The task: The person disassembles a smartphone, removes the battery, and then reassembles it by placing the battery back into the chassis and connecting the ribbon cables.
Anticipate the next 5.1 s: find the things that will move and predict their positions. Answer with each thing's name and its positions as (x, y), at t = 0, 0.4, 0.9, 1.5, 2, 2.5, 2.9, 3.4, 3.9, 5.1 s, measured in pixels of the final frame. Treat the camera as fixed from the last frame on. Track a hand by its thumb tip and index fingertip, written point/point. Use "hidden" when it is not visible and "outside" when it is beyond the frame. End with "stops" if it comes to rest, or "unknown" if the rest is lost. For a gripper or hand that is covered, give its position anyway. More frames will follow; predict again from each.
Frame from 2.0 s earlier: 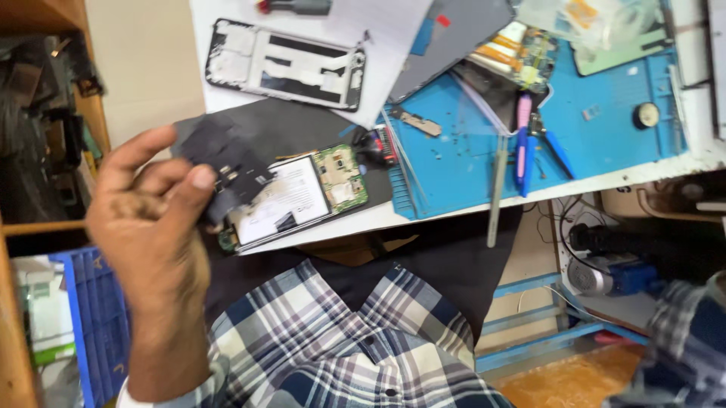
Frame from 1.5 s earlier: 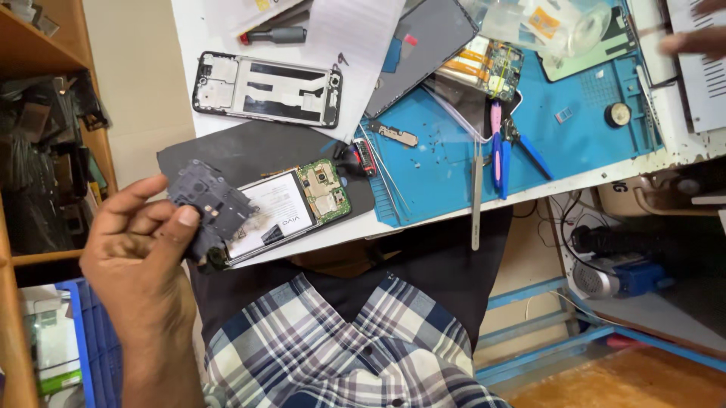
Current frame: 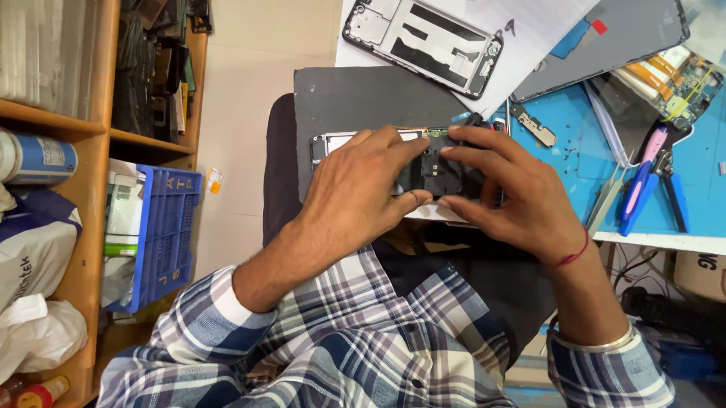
black plastic motherboard cover: (440, 168) (437, 161) (436, 161) (436, 164) (442, 166) (445, 163) (451, 164) (478, 159) (478, 161) (474, 174)
left hand: (427, 200)/(421, 139) (423, 198)/(416, 148) (424, 202)/(417, 142) (432, 197)/(420, 144) (432, 193)/(424, 145) (435, 192)/(429, 141) (436, 192)/(430, 138) (443, 189)/(435, 138) (445, 187)/(441, 137) (439, 191)/(443, 134)
right hand: (447, 206)/(445, 156) (450, 202)/(447, 159) (450, 198)/(448, 170) (451, 195)/(448, 161) (451, 194)/(484, 115) (463, 192)/(492, 145) (463, 208)/(479, 171) (457, 208)/(477, 165) (460, 215)/(495, 160) (465, 227)/(509, 170)

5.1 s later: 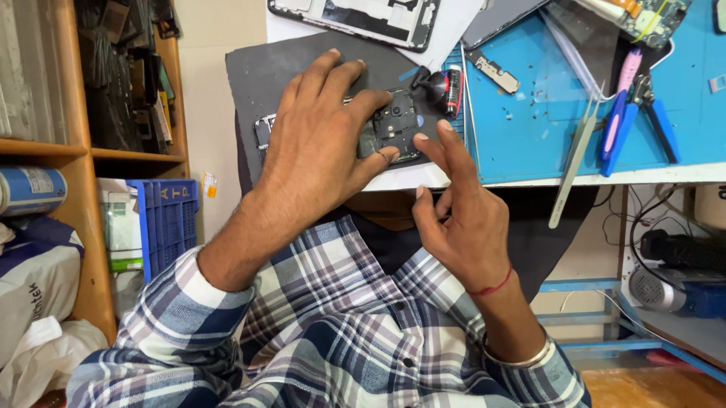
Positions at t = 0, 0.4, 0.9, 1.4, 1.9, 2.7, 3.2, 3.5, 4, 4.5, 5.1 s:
black plastic motherboard cover: (397, 126) (400, 120) (374, 113) stops
small black and silver loudspeaker module: (493, 71) (493, 71) (488, 65) (551, 52) (539, 61) (492, 51) (429, 79) (300, 103) (305, 168) (277, 167) (248, 166)
left hand: (391, 155)/(382, 93) (394, 153)/(385, 91) (357, 136)/(339, 83) (394, 152)/(387, 120) (555, 54)/(534, 79) (489, 25)/(499, 48) (413, 50)/(422, 78) (290, 82)/(309, 68) (290, 136)/(323, 111) (310, 179)/(308, 150) (233, 166)/(221, 137)
right hand: (425, 190)/(453, 120) (437, 185)/(476, 122) (490, 78)/(506, 63) (543, 74)/(557, 66) (536, 102)/(531, 86) (534, 105)/(528, 106) (517, 96)/(515, 85) (558, 74)/(566, 71) (458, 104)/(468, 92) (485, 117)/(486, 104) (271, 191)/(269, 157)

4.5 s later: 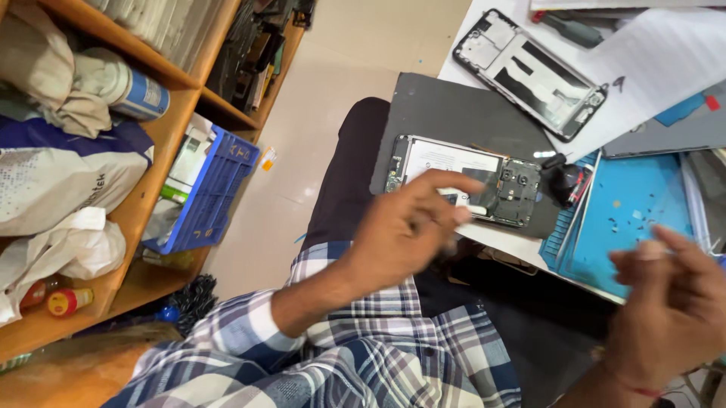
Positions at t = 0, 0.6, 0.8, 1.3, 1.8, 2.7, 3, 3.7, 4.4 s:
small black and silver loudspeaker module: (438, 194) (402, 178) (428, 192) (407, 190) (408, 164) (411, 168) stops
left hand: (455, 216)/(464, 191) (394, 173)/(390, 144) (405, 203)/(402, 187) (396, 205)/(388, 192) (394, 189)/(391, 162) (407, 188)/(405, 155) (409, 177)/(406, 150) (411, 205)/(411, 152) (388, 172)/(404, 150)
right hand: (638, 239)/(644, 229) (415, 210)/(430, 181) (438, 194)/(452, 168) (403, 232)/(412, 155) (408, 204)/(429, 113) (412, 204)/(420, 145) (406, 213)/(420, 142) (415, 209)/(420, 148) (414, 201)/(419, 148)

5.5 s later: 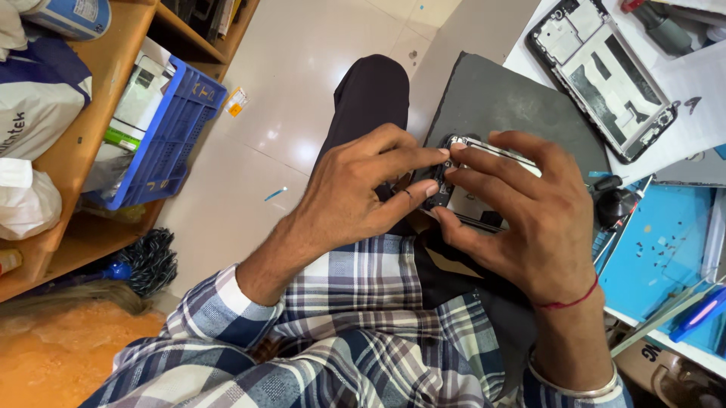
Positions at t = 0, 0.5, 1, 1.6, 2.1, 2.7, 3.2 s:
left hand: (431, 188)/(439, 158) (425, 184)/(437, 162) (427, 176)/(443, 155) (427, 165)/(446, 149) (444, 145)/(453, 128) (452, 156)/(462, 134) (453, 156)/(462, 138)
right hand: (444, 205)/(455, 179) (442, 207)/(453, 182) (442, 206)/(453, 186) (446, 209)/(456, 194) (445, 213)/(456, 190) (433, 216)/(453, 193) (436, 210)/(452, 189)

